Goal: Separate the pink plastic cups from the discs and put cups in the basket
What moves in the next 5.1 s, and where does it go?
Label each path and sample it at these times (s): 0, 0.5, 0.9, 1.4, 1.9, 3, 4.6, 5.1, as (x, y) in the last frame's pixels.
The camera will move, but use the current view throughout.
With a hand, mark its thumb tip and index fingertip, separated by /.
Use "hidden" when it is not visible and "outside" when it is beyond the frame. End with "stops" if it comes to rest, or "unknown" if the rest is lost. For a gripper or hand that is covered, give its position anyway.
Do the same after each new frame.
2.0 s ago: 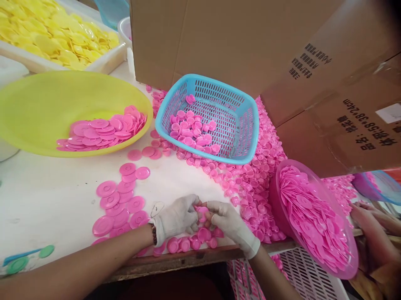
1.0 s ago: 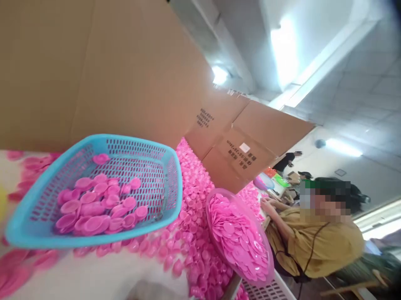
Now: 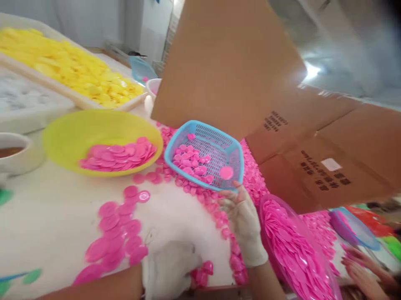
pink plastic cup: hidden hidden (188, 246) (186, 212) (183, 223) (186, 235) hidden hidden
left hand: (189, 277)/(191, 274) (180, 263)/(187, 253) (183, 243)/(189, 244) (185, 216)/(187, 214) (149, 196)/(152, 193) (189, 235)/(184, 231) (175, 288)/(184, 281) (181, 224)/(182, 224)
right hand: (229, 198)/(228, 189) (147, 201)/(143, 196) (174, 201)/(170, 198) (188, 219)/(184, 210) (186, 225)/(184, 218) (185, 230)/(183, 231) (140, 232)/(129, 231) (195, 208)/(190, 208)

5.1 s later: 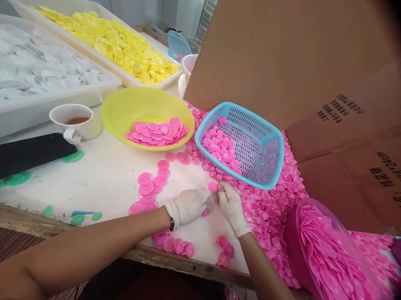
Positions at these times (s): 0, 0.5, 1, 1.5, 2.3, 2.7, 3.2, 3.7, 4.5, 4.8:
pink plastic cup: (213, 187) (206, 212) (206, 214) (206, 210) hidden hidden hidden hidden hidden hidden
pink plastic cup: (222, 242) (222, 242) (222, 242) (222, 242) (222, 242) (212, 202) (220, 200) (216, 199) (218, 202) (220, 203)
pink plastic disc: hidden hidden hidden hidden hidden (204, 184) (211, 193) (213, 195) hidden hidden
left hand: (206, 204)/(206, 203) (201, 213)/(205, 210) (200, 212)/(206, 207) (203, 219)/(207, 208) (190, 176)/(194, 178) (201, 188)/(202, 188) (211, 196)/(210, 192) (210, 193)/(211, 199) (217, 202)/(223, 202) (219, 206)/(224, 205)
right hand: (221, 192)/(215, 191) (211, 210)/(208, 210) (208, 207)/(205, 208) (206, 207)/(203, 205) (225, 243)/(218, 237) (212, 204)/(210, 201) (217, 200)/(214, 202) (215, 198)/(213, 205) (216, 205)/(217, 196) (218, 207)/(219, 202)

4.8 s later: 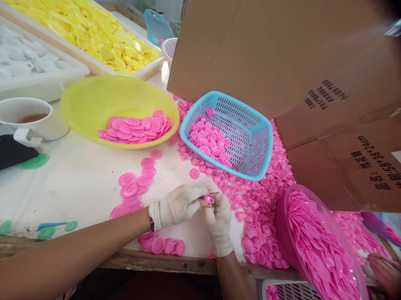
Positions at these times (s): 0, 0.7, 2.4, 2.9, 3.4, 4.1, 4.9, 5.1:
pink plastic disc: (194, 173) (194, 173) (194, 185) (195, 191) (198, 189) (202, 188) hidden hidden
pink plastic cup: hidden hidden hidden (201, 190) (200, 190) (205, 190) (209, 201) (209, 203)
left hand: (208, 203)/(213, 201) (205, 199)/(205, 198) (197, 184)/(196, 182) (202, 190)/(204, 190) unknown
right hand: (207, 203)/(208, 198) (205, 202)/(202, 194) (226, 190)/(222, 188) (206, 196)/(201, 194) (205, 198)/(200, 196) (211, 198)/(211, 191) (212, 204)/(211, 199) (211, 206)/(208, 197)

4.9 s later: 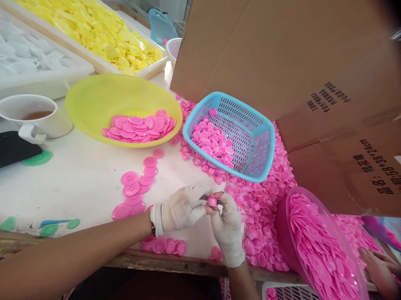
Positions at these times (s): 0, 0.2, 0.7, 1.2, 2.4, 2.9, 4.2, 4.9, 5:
pink plastic cup: (212, 202) (211, 203) (211, 200) (249, 150) hidden hidden hidden hidden hidden
pink plastic cup: hidden hidden hidden hidden (205, 214) (204, 207) (206, 200) (208, 201) (209, 202)
left hand: (213, 207)/(212, 205) (212, 206)/(212, 206) (210, 202)/(213, 201) (180, 252)/(180, 240) (158, 214)/(165, 215) (188, 204)/(199, 208) (204, 204)/(204, 202) (207, 206)/(205, 200) (208, 207)/(205, 202)
right hand: (214, 205)/(213, 199) (213, 206)/(210, 198) (210, 207)/(208, 201) (262, 183)/(271, 168) (210, 214)/(207, 218) (208, 207)/(206, 211) (207, 202)/(205, 197) stops

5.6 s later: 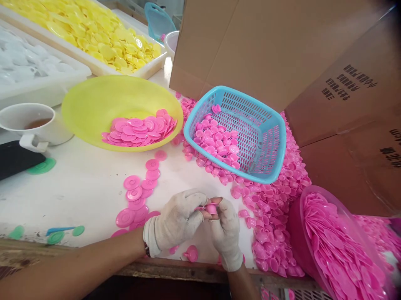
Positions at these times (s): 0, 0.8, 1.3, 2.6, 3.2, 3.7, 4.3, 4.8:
pink plastic cup: (212, 209) (207, 208) (204, 193) (198, 191) hidden hidden hidden hidden
pink plastic cup: hidden hidden hidden hidden (202, 194) (200, 198) (197, 202) (206, 199)
left hand: (208, 212)/(209, 213) (208, 207)/(208, 206) (203, 187)/(199, 195) (192, 188)/(195, 186) (188, 176)/(188, 180) (175, 186)/(174, 187) (155, 212)/(162, 213) (196, 193)/(202, 191)
right hand: (212, 211)/(211, 203) (211, 212)/(213, 200) (202, 207)/(200, 198) (197, 188)/(203, 183) (206, 192)/(207, 190) (188, 218)/(181, 216) (204, 207)/(200, 196) (210, 200)/(210, 205)

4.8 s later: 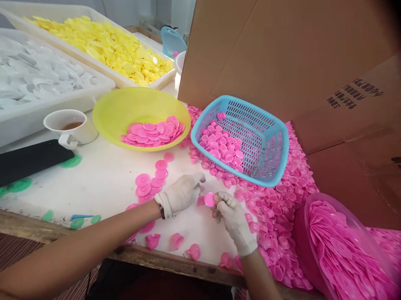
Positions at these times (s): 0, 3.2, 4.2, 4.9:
pink plastic cup: hidden (226, 197) (211, 208) (199, 204)
right hand: (214, 200)/(213, 205) (227, 203)/(226, 190) (215, 209)/(214, 210) (200, 204)/(200, 203)

